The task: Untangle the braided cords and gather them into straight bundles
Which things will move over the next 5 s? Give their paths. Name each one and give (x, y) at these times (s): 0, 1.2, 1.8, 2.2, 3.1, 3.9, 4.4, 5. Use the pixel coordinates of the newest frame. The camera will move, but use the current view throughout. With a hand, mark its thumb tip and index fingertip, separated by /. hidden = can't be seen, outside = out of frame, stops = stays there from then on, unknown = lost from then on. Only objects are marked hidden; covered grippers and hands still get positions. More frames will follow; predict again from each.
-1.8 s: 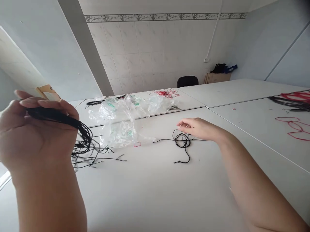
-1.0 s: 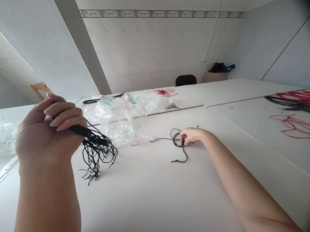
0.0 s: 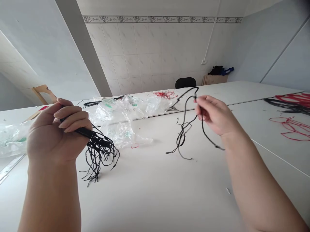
bundle of black braided cords: (94, 140) (118, 141) (141, 148) stops
thick black braided cord: (196, 110) (177, 129) (168, 139) (170, 143) (173, 148) (171, 145) (169, 145) (168, 145)
thin black knotted cord: (181, 142) (175, 158) (168, 162) stops
left hand: (70, 109)/(57, 104) (115, 112)/(113, 114) (153, 129)/(153, 136) (153, 128)/(153, 138) (154, 130)/(153, 139) (152, 128)/(153, 139) (155, 129)/(153, 137) (156, 132)/(155, 133)
right hand: (195, 101)/(195, 106) (177, 115)/(174, 119) (162, 126)/(157, 123) (159, 130)/(159, 134) (159, 132)/(162, 138) (157, 132)/(160, 135) (156, 132)/(161, 132) (157, 131)/(160, 124)

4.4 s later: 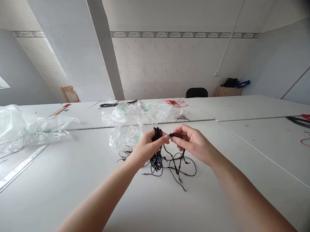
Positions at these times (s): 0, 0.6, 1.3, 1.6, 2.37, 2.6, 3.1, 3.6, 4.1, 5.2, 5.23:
bundle of black braided cords: (156, 153) (156, 153) (155, 151) (137, 143) (125, 140) (108, 140) (149, 153) (149, 153) (131, 143) (155, 150) (155, 150)
thick black braided cord: (183, 152) (181, 152) (177, 138) (158, 132) (141, 119) (104, 108) (165, 138) (162, 142) (165, 133) (183, 141) (183, 141)
thin black knotted cord: (182, 169) (182, 169) (182, 169) (163, 177) (175, 171) (187, 158) (187, 159) (184, 164) stops
left hand: (170, 135)/(167, 143) (170, 138)/(168, 139) (163, 128)/(160, 134) (137, 112)/(137, 115) (109, 106)/(108, 105) (85, 98)/(79, 94) (155, 125)/(158, 121) (153, 125)/(160, 119) (131, 115)/(138, 106) (160, 131)/(169, 130) (161, 131)/(170, 130)
right hand: (171, 137)/(175, 138) (172, 137)/(175, 130) (175, 143)/(173, 136) (175, 143)/(175, 144) (183, 130)/(182, 131) (194, 125)/(194, 126) (182, 129)/(181, 136) (169, 154)/(160, 151) (187, 150)/(187, 156) (187, 128)/(172, 125) (186, 128)/(172, 126)

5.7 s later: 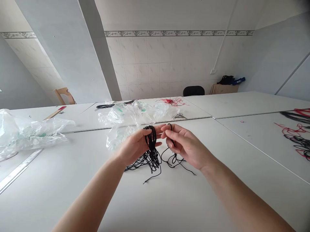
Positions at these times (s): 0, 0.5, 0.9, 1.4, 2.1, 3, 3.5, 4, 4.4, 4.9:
bundle of black braided cords: (152, 151) (154, 153) (154, 153) (155, 154) (156, 154) stops
left hand: (151, 129)/(166, 127) (154, 134)/(167, 128) (155, 135)/(169, 130) (156, 135)/(169, 127) (156, 135)/(170, 130) (153, 135)/(166, 126) (152, 135)/(168, 127) (153, 125)/(169, 128) stops
right hand: (166, 131)/(162, 131) (160, 137)/(163, 141) (165, 131)/(160, 133) (160, 136)/(157, 138) (165, 133)/(160, 136) (158, 142)/(159, 145) (163, 137)/(159, 139) (155, 144)/(160, 145) (160, 140)/(156, 137) (161, 138)/(156, 137)

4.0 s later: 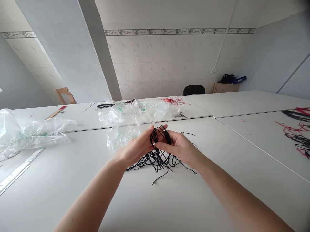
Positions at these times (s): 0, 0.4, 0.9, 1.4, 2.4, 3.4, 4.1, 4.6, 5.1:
bundle of black braided cords: (157, 156) (157, 155) (157, 155) (158, 154) (162, 154) (158, 142) hidden hidden (218, 147)
left hand: (153, 125)/(169, 127) (151, 123)/(168, 126) (152, 124)/(169, 129) (154, 130)/(168, 130) (159, 143)/(161, 150) (149, 128)/(158, 125) (183, 152)/(188, 142) (188, 177)/(191, 168) (172, 144)/(175, 144)
right hand: (156, 143)/(160, 144) (160, 139)/(157, 136) (161, 137)/(156, 136) (159, 136)/(155, 135) (161, 136)/(156, 138) (166, 141)/(169, 150) unknown

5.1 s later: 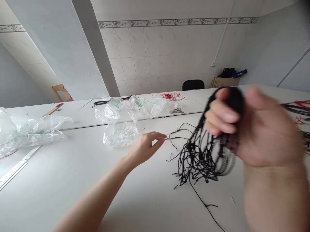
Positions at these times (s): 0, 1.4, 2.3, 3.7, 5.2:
bundle of black braided cords: (206, 142) (158, 157) (158, 157) (156, 156) (156, 154)
left hand: (165, 140)/(168, 139) (160, 131)/(167, 131) (161, 133)/(163, 128) (152, 126)/(158, 122) (157, 128)/(158, 124)
right hand: (239, 88)/(217, 99) (162, 122)/(157, 134) (162, 121)/(157, 129) (153, 135)/(155, 132) (166, 117)/(160, 129)

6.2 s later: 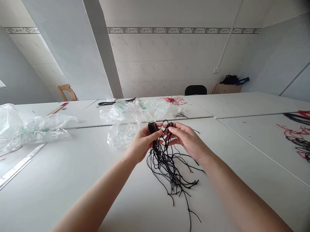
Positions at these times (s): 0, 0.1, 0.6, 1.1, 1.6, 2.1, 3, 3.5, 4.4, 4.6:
left hand: (164, 131)/(164, 125) (163, 130)/(164, 125) (164, 132)/(166, 125) (166, 134)/(166, 124) (166, 135)/(165, 125) (159, 135)/(167, 129) (160, 136)/(168, 131) (161, 137)/(168, 133) (162, 141)/(169, 134) (163, 142)/(170, 136)
right hand: (169, 127)/(164, 129) (168, 128)/(164, 130) (166, 128)/(165, 132) (165, 129)/(164, 132) (162, 130)/(161, 133) (160, 134)/(157, 134) (161, 132)/(158, 134) (160, 132)/(158, 135) (158, 134)/(157, 137) (160, 134)/(159, 137)

